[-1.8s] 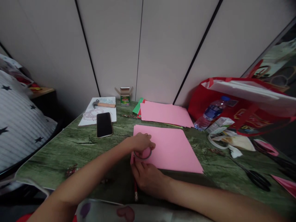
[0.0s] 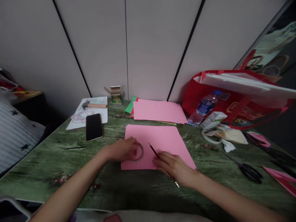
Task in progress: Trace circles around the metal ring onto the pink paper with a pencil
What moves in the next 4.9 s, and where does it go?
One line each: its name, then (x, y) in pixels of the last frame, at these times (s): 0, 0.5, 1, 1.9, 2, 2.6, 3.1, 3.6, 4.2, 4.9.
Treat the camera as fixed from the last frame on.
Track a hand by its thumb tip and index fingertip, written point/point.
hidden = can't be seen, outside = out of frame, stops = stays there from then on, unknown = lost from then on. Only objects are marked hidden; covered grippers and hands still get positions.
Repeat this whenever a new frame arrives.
metal ring: (135, 152) (134, 151) (122, 126) (127, 126) (128, 128) (135, 134) (140, 134) stops
red pencil: (163, 164) (164, 159) (168, 150) (163, 106) (162, 111) (156, 125) (157, 126) (157, 126) (157, 126) (138, 114)
pink paper sheet: (156, 146) (156, 146) (152, 143) (160, 98) (161, 102) (159, 111) stops
left hand: (130, 157)/(136, 155) (134, 164)/(138, 155) (125, 125)/(123, 121) (128, 129)/(124, 121) (129, 129)/(125, 121) (138, 140)/(135, 126) (140, 141)/(148, 135) (145, 144)/(149, 138) stops
right hand: (159, 169)/(152, 162) (158, 166)/(154, 159) (162, 151)/(163, 158) (162, 109)/(161, 110) (163, 113)/(161, 114) (153, 126)/(151, 127) (154, 127)/(152, 127) (154, 127)/(151, 127) (154, 127)/(151, 127) (133, 115)/(134, 119)

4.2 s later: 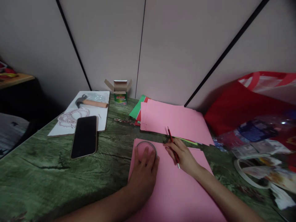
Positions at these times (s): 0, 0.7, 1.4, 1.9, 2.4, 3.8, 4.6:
red pencil: (173, 147) (149, 127) (132, 133) (138, 125) (160, 126) (178, 155) (151, 197)
left hand: (152, 170)/(159, 159) (152, 172)/(160, 158) (153, 172)/(159, 159) (151, 171)/(159, 158) (150, 168)/(158, 157) (147, 156)/(150, 154) (144, 160)/(153, 151)
right hand: (168, 149)/(164, 147) (142, 128)/(142, 132) (128, 138)/(131, 141) (134, 130)/(135, 133) (153, 127)/(154, 132) (165, 150)/(166, 151) (142, 188)/(138, 177)

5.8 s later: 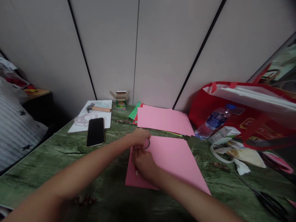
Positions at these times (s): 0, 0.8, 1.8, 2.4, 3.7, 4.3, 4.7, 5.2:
metal ring: (143, 143) (143, 142) (143, 140) (161, 143) stops
red pencil: (136, 162) (158, 167) (186, 150) (189, 151) (180, 139) (176, 134) (169, 120) (157, 122)
left hand: (141, 146)/(147, 141) (141, 144)/(147, 140) (141, 144)/(141, 147) (159, 152)/(162, 152) (164, 154)/(167, 148) (164, 151)/(168, 144) stops
right hand: (137, 156)/(133, 150) (153, 163)/(149, 160) (181, 147)/(175, 142) (184, 149)/(180, 143) (174, 137)/(171, 136) (171, 131)/(167, 131) (163, 119)/(163, 124) (153, 129)/(154, 128)

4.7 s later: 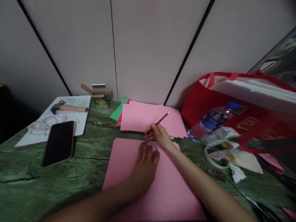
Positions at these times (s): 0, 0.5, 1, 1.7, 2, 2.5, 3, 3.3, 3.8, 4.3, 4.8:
red pencil: (157, 123) (143, 127) (135, 133) (146, 125) (156, 125) (172, 132) (170, 139) (180, 154) (165, 189) (142, 177) (150, 187)
left hand: (152, 163)/(156, 152) (153, 162)/(157, 150) (150, 163)/(158, 151) (153, 162)/(157, 153) (150, 162)/(157, 154) (152, 157)/(153, 157) (145, 155)/(156, 156) (146, 155)/(155, 156) (146, 157)/(154, 155) stops
right hand: (150, 124)/(150, 128) (138, 136)/(139, 134) (135, 145)/(132, 142) (142, 134)/(142, 133) (149, 132)/(151, 132) (163, 136)/(163, 137) (161, 141)/(161, 142) (166, 152)/(165, 152) (153, 183)/(148, 179) (144, 173)/(138, 163) (149, 177)/(143, 173)

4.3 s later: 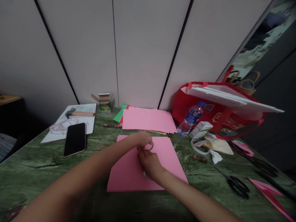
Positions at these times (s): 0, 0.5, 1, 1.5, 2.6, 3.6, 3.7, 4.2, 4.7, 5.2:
metal ring: (146, 145) (147, 145) (147, 145) (147, 145) (138, 144) (158, 146) stops
red pencil: (142, 162) (148, 169) (162, 170) (169, 163) (167, 160) (173, 159) (174, 159) (173, 130) (166, 131) (151, 130)
left hand: (143, 147)/(152, 145) (143, 148)/(150, 145) (144, 148)/(151, 144) (144, 146)/(150, 144) (131, 147)/(131, 150) (150, 157)/(158, 155) (149, 158)/(157, 155) (163, 161)/(163, 157) (161, 161)/(162, 156) (160, 162)/(163, 155)
right hand: (143, 158)/(138, 152) (147, 161)/(142, 159) (156, 164)/(151, 161) (162, 159)/(157, 157) (162, 157)/(160, 152) (168, 156)/(167, 151) (168, 155)/(167, 150) (168, 129)/(165, 131) (158, 130)/(156, 134) (148, 134)/(148, 139)

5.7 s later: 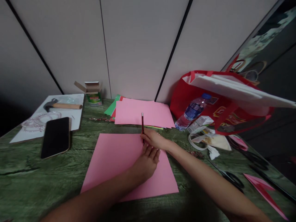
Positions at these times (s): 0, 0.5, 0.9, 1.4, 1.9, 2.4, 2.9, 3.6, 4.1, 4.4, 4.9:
red pencil: (143, 128) (143, 126) (151, 122) (163, 123) (171, 127) (179, 144) (179, 145) (181, 161) (177, 169) (166, 173) (150, 167)
left hand: (157, 162)/(160, 152) (158, 162)/(160, 153) (158, 162)/(158, 153) (158, 161)/(158, 152) (154, 154)/(157, 153) (151, 148)/(158, 153) stops
right hand: (141, 134)/(142, 139) (141, 131)/(143, 137) (147, 126)/(147, 131) (157, 126)/(155, 131) (163, 131)/(160, 134) (170, 144)/(165, 146) (170, 144)/(164, 140) (170, 154)/(167, 150) (167, 160)/(164, 160) (157, 165)/(154, 163) (147, 158)/(144, 153)

